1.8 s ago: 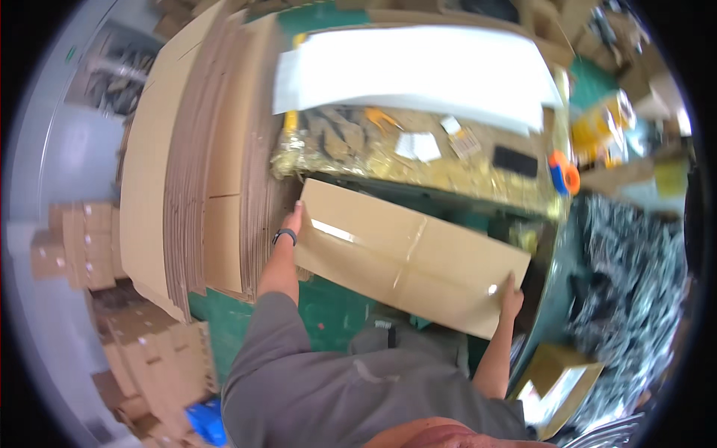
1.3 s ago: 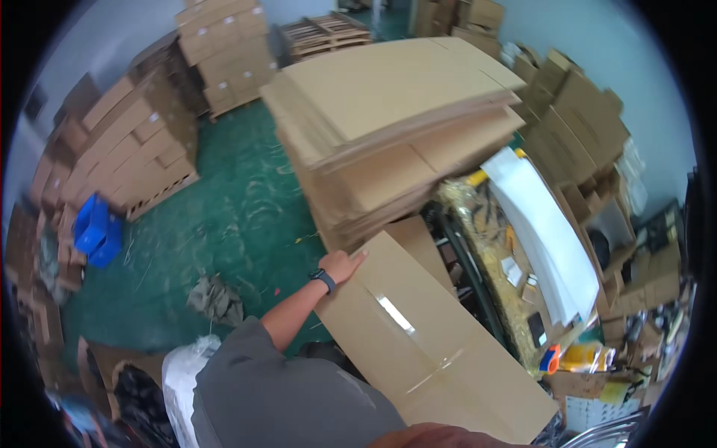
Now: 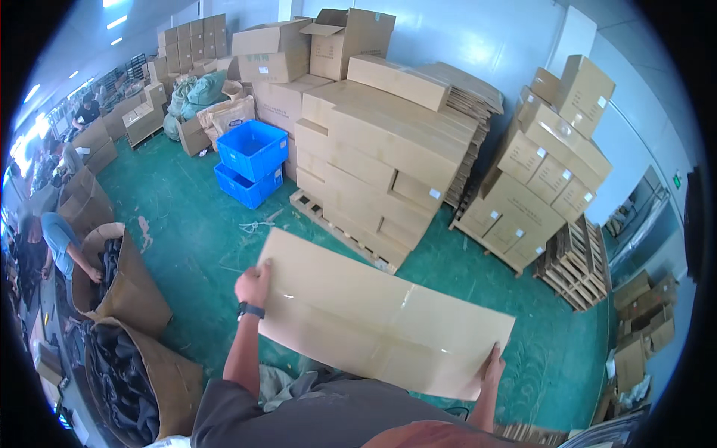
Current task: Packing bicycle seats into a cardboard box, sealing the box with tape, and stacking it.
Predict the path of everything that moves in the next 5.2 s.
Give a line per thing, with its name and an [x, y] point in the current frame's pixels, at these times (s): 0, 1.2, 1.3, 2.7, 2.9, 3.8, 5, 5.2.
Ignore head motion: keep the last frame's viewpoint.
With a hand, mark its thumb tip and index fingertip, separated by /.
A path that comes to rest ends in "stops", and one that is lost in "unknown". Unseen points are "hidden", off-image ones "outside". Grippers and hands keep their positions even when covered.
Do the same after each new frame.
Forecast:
sealed long cardboard box: [383, 319] [378, 98] [378, 100] [405, 106] [405, 106] hidden hidden hidden
left hand: [268, 263]/[257, 275] [317, 101]/[311, 87] [318, 100]/[313, 87] [362, 113]/[364, 107] [411, 195]/[421, 198] outside outside unknown
right hand: [498, 343]/[487, 349] [432, 122]/[451, 120] [434, 128]/[452, 127] [379, 148]/[387, 150] [377, 248]/[392, 260] [373, 437]/outside unknown

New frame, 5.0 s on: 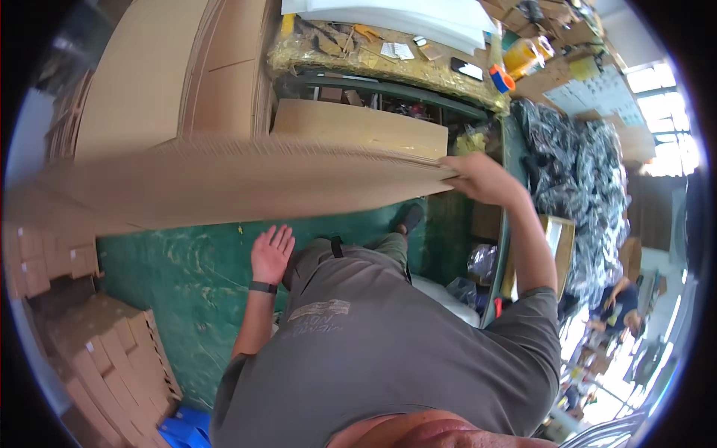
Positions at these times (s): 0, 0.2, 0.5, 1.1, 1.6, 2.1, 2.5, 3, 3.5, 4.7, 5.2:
foldable cardboard carton: [247, 183] [434, 156] [433, 182] [437, 142] [394, 145] [387, 116] [432, 115] [426, 123] [379, 143] [356, 111] [366, 141]
orange and blue tape dispenser: [502, 78] [502, 78] [502, 78] [502, 78] [502, 78] [502, 78] [502, 78] [502, 81] [393, 73] [382, 147] [311, 150]
left hand: [264, 231]/[278, 224] [278, 235]/[300, 206] [252, 249]/[255, 236] [300, 251]/[274, 223] [318, 225]/[292, 190] [345, 202]/[331, 189] [365, 163]/[361, 138] [387, 142]/[366, 121] [403, 138]/[387, 104] [355, 144]/[357, 128] [269, 175]/[272, 174]
right hand: [448, 184]/[437, 168] [504, 152]/[489, 146] [509, 181]/[491, 166] [510, 92]/[511, 93] [490, 94]/[489, 95] [440, 90]/[435, 70] [438, 130]/[428, 114] [501, 88]/[505, 84] [381, 63]/[387, 67] [410, 179]/[396, 143] [330, 158]/[312, 150]

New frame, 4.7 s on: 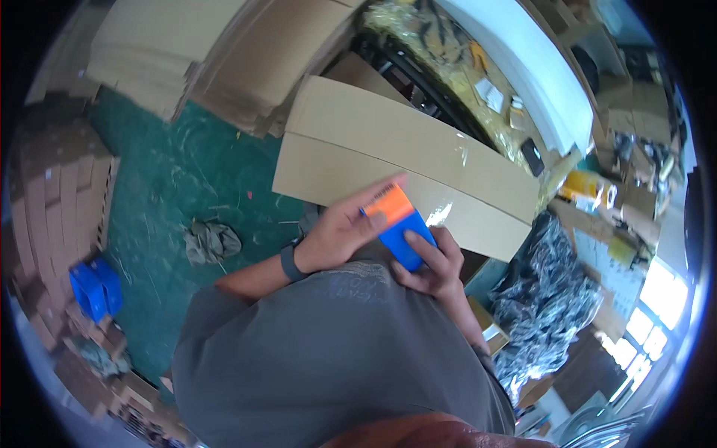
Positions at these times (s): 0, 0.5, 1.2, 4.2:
foldable cardboard carton: [406, 168] [397, 159] [421, 187] [533, 231]
orange and blue tape dispenser: [400, 224] [340, 149] [503, 216] [552, 176]
left hand: [379, 206]/[394, 179] [288, 125]/[292, 124] [362, 124]/[330, 118] [533, 293]/[534, 283]
right hand: [402, 261]/[415, 232] [351, 166]/[340, 146] [508, 228]/[504, 213] [549, 307]/[552, 309]

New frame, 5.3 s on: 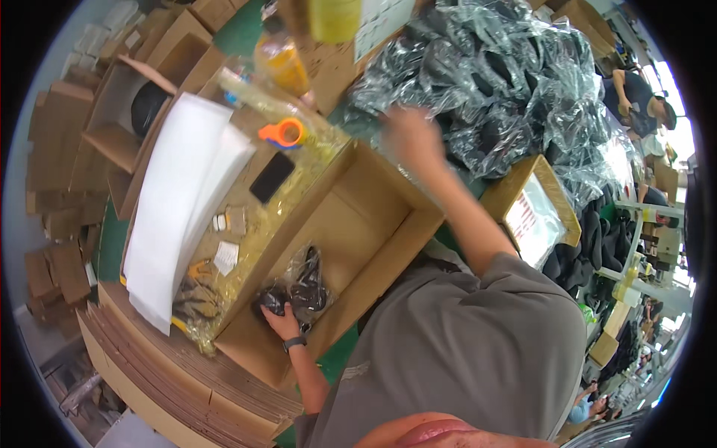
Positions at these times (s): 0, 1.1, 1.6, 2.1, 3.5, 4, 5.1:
bagged black bicycle seat: [308, 282] [308, 282] [308, 282] [308, 282] [308, 282] [296, 293] [297, 293]
bagged black bicycle seat: hidden [372, 215] [309, 263] hidden [289, 275] stops
bagged black bicycle seat: hidden [447, 120] [345, 241] hidden [325, 259] stops
bagged black bicycle seat: hidden hidden hidden [490, 10] [346, 212] [336, 235] [336, 235]
bagged black bicycle seat: hidden hidden hidden hidden [412, 207] [381, 203] [365, 229]
left hand: [289, 303]/[262, 303] [371, 252]/[366, 237] [333, 274]/[328, 272] [404, 141]/[375, 115] [371, 222]/[359, 232] [309, 287]/[294, 294] [358, 235]/[343, 227]
right hand: [393, 149]/[390, 139] [485, 147]/[473, 112] [329, 252]/[314, 245] [469, 1]/[479, 19] [469, 172]/[436, 161] [372, 194]/[365, 169] [410, 91]/[430, 91]

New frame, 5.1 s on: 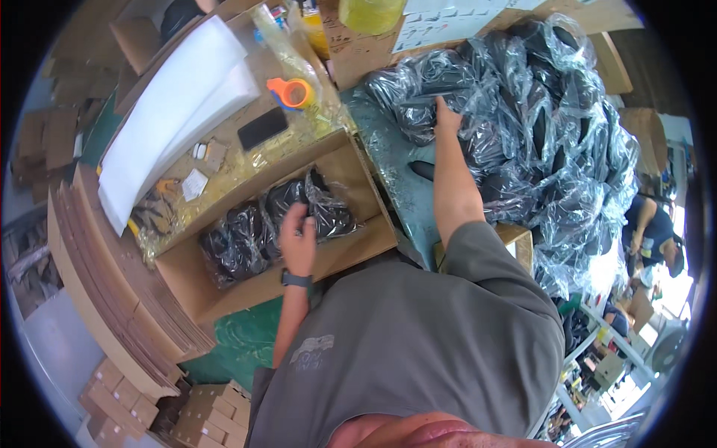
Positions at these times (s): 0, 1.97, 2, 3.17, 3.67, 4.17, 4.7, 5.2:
white foam sheet: [162, 112] [162, 116] [159, 123] [300, 216] stops
bagged black bicycle seat: [423, 112] [313, 188] [313, 188] hidden hidden hidden hidden hidden
bagged black bicycle seat: hidden hidden hidden [284, 231] [258, 253] [214, 263] stops
bagged black bicycle seat: hidden hidden hidden [416, 85] [394, 208] [288, 219] [232, 244] [232, 247]
bagged black bicycle seat: [428, 172] [428, 172] [428, 172] [428, 172] [431, 175] [435, 178] [438, 182] [458, 172]
left hand: [311, 219]/[301, 206] [188, 144]/[186, 134] [208, 171]/[205, 159] [309, 270]/[293, 248] [263, 265]/[249, 264] [215, 257]/[217, 255] [220, 258]/[195, 247] [394, 224]/[394, 211]
right hand: [434, 100]/[455, 109] [381, 254]/[386, 235] [397, 253]/[403, 237] [406, 95]/[432, 94] [400, 242]/[393, 208] [279, 251]/[280, 242] [431, 175]/[433, 162] [425, 167]/[435, 150]

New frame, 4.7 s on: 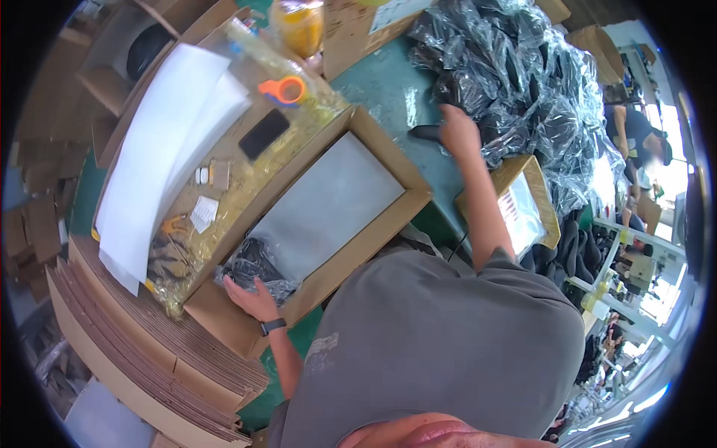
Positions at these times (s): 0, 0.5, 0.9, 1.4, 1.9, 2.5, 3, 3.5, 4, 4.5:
bagged black bicycle seat: [446, 134] [458, 125] [386, 140] [315, 214] [295, 250] [282, 248] stops
bagged black bicycle seat: hidden hidden [486, 140] [460, 142] [320, 214] [301, 221] stops
bagged black bicycle seat: [457, 92] [457, 92] [457, 92] hidden hidden [460, 81] [479, 116] [295, 255] [291, 235] [351, 202]
bagged black bicycle seat: hidden hidden hidden hidden hidden hidden hidden [437, 111] [419, 115] [459, 139]
left hand: [257, 277]/[227, 273] [427, 177]/[421, 167] [392, 164]/[402, 153] [322, 262]/[314, 256] [287, 239]/[289, 227] [317, 263]/[285, 253] [463, 153]/[437, 112] [325, 266]/[325, 257] [319, 263]/[297, 250] [343, 190]/[341, 180]
right hand: [438, 131]/[436, 119] [427, 130]/[430, 112] [473, 142]/[481, 132] [475, 144]/[466, 144] [348, 219]/[346, 218] [451, 97]/[472, 83] [516, 111]/[509, 92] [435, 138]/[436, 102] [407, 144]/[409, 105] [476, 181]/[463, 153]

